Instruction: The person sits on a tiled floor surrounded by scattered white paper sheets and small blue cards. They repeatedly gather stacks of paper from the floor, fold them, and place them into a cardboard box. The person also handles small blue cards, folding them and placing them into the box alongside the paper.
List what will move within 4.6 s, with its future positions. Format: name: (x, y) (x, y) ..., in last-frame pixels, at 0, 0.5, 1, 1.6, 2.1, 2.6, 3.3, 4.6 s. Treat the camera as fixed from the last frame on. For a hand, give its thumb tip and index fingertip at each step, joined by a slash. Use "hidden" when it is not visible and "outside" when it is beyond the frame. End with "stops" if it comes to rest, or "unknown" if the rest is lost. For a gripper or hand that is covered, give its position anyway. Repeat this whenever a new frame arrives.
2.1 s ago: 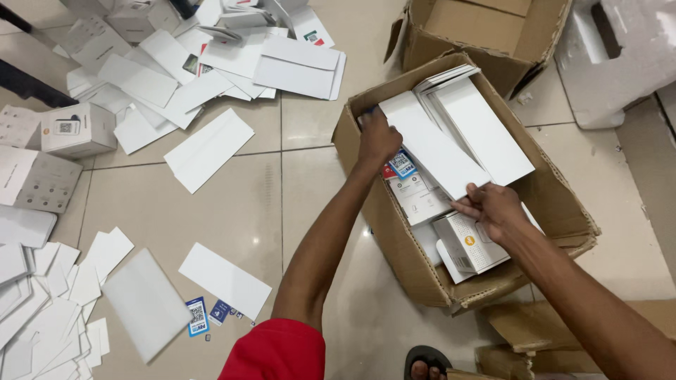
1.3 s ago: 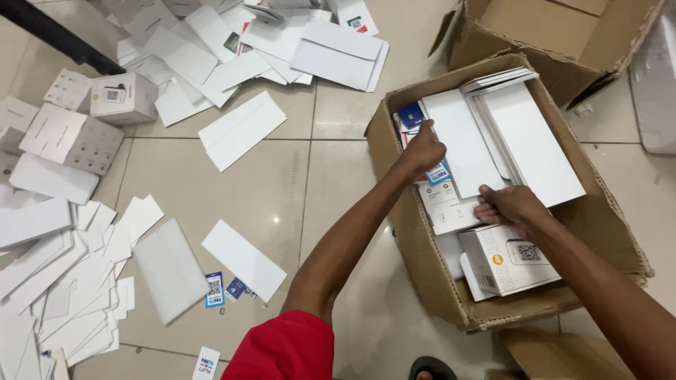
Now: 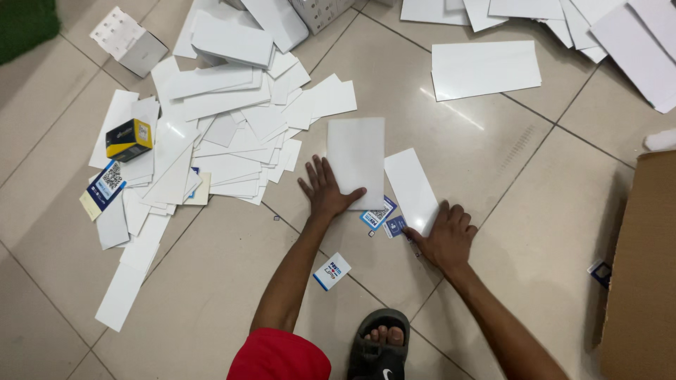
white foam sheet: (356, 161) (369, 133) (373, 81) (375, 84) (386, 98) stops
thin stack of white paper strips: (414, 193) (437, 147) (462, 93) (461, 96) (473, 170) (478, 228) (491, 233) outside
small dark blue card: (395, 226) (439, 203) (425, 235) stops
left hand: (363, 193)/(323, 160) (394, 162)/(398, 138) (435, 109)/(428, 84) (439, 110)/(421, 74) (444, 188)/(427, 147) (444, 239)/(437, 192) (438, 217)/(444, 209) outside
right hand: (410, 233)/(447, 208) (448, 187)/(469, 154) (471, 128)/(477, 52) (468, 136)/(471, 84) (477, 195)/(467, 152) (466, 244)/(473, 205) (479, 227)/(481, 220) outside

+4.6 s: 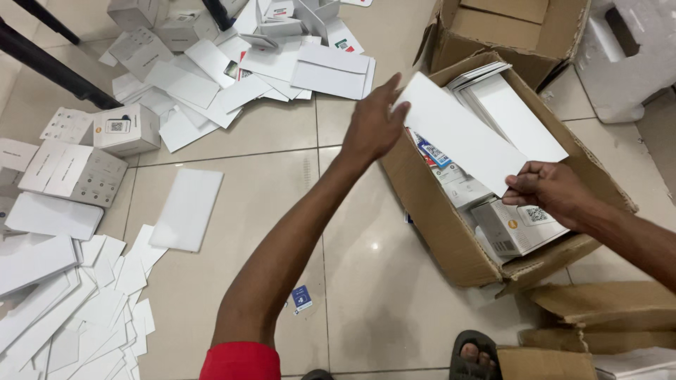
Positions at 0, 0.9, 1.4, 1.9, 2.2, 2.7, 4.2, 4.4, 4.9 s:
thin stack of white paper strips: (463, 135) (478, 134) hidden hidden hidden hidden hidden hidden hidden
stack of white paper strips: hidden hidden hidden hidden hidden hidden (134, 347) (178, 344) (217, 321)
light blue QR code card: (266, 314) (266, 314) (266, 314) (266, 314) (245, 308) (203, 294) hidden hidden (245, 260)
white Paytm UPI card: hidden (253, 379) outside (292, 370) stops
left hand: (403, 110)/(397, 81) (324, 276)/(310, 260) (270, 330)/(237, 331) outside outside outside outside outside outside
right hand: (508, 181)/(509, 186) (506, 171)/(516, 176) (427, 207)/(429, 185) (290, 327)/(280, 288) (240, 323)/(231, 291) (188, 307)/(180, 285) (157, 375)/(128, 348) (200, 377)/(167, 351) (254, 340)/(206, 309)

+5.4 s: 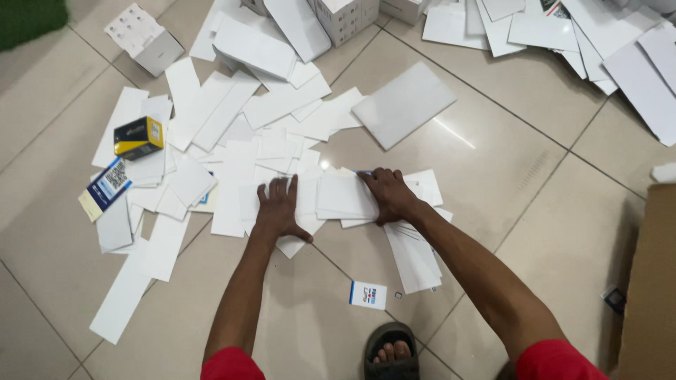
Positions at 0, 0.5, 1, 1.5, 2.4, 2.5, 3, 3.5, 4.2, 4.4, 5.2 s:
stack of white paper strips: (346, 196) (360, 188) (371, 193) (374, 200) (376, 184) (378, 182) (380, 188) (384, 164) (370, 161) (366, 165) (369, 203)
left hand: (308, 243)/(292, 175) (321, 216)/(324, 170) (317, 201)/(333, 185) (323, 211)/(338, 203) (339, 200)/(345, 184) (342, 202)/(344, 184) (316, 212)/(278, 194) (323, 184)/(291, 172) (317, 171)/(287, 165) (321, 176)/(288, 171) (317, 218)/(311, 202)
right hand: (380, 223)/(360, 173) (402, 217)/(383, 165) (418, 194)/(395, 174) (414, 192)/(406, 189) (408, 185)/(394, 170) (408, 185)/(399, 168) (446, 184)/(435, 169) (433, 154)/(447, 135) (411, 160)/(430, 136) (402, 171)/(417, 145) (412, 201)/(419, 192)

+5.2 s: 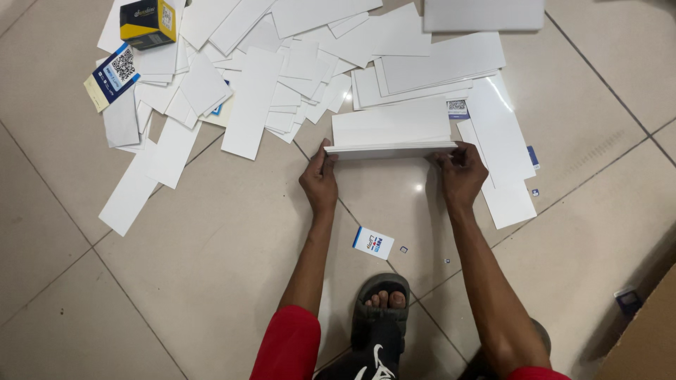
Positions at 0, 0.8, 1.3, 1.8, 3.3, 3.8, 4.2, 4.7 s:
stack of white paper strips: (391, 150) (394, 157) outside outside outside outside outside hidden
left hand: (330, 158)/(325, 139) (333, 156)/(330, 148) outside outside outside outside outside (365, 149)/(362, 115)
right hand: (440, 156)/(451, 146) (474, 174)/(468, 158) outside outside outside outside outside (618, 305)/(646, 293)

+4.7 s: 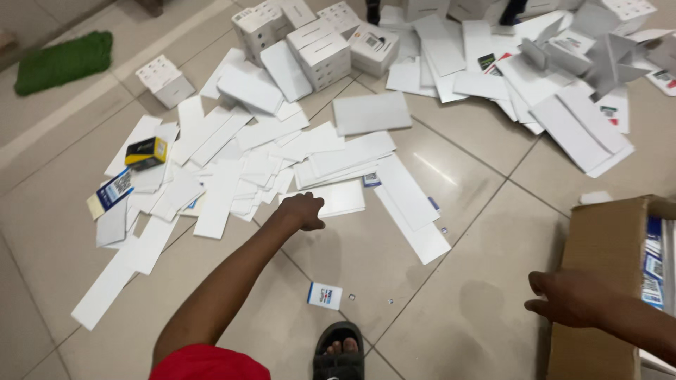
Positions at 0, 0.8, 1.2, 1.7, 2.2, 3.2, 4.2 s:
stack of white paper strips: (334, 198) (334, 198) (349, 190) (355, 206) (351, 215) (360, 205) (367, 196)
left hand: (322, 227)/(318, 206) (320, 215)/(294, 189) (330, 221)/(312, 183) (330, 233)/(321, 200) (334, 242)/(321, 205) (338, 241)/(333, 208) (332, 217)/(328, 206)
right hand: (530, 305)/(547, 293) (392, 209)/(425, 188) (396, 223)/(426, 205) (413, 224)/(418, 204) (372, 240)/(366, 210) (371, 234)/(359, 196) (380, 208)/(376, 195)

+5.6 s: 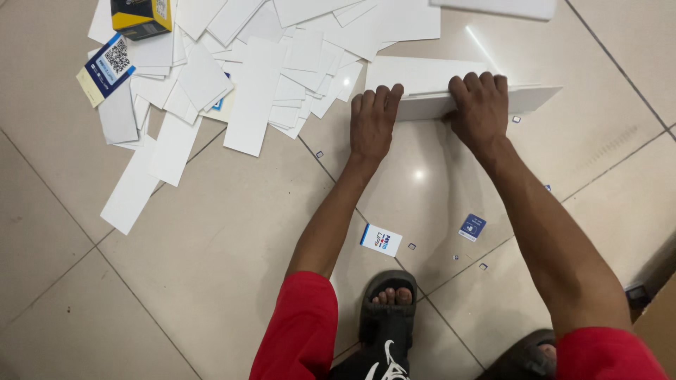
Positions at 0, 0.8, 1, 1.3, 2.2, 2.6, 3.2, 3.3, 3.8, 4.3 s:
stack of white paper strips: (454, 103) (450, 134) (445, 117) (440, 121) (415, 179) (429, 172) (415, 171) (420, 169) outside outside
left hand: (378, 112)/(396, 85) (420, 74)/(403, 62) (423, 71)/(406, 64) (446, 85)/(423, 83) (365, 181)/(344, 152) (387, 173)/(370, 147) (353, 170)/(353, 152) (358, 163)/(357, 148) outside outside
right hand: (455, 113)/(457, 93) (441, 148)/(442, 123) (438, 131)/(436, 100) (437, 137)/(439, 94) (464, 185)/(478, 173) (464, 179)/(494, 155) (479, 193)/(480, 173) (488, 194)/(488, 176) outside outside

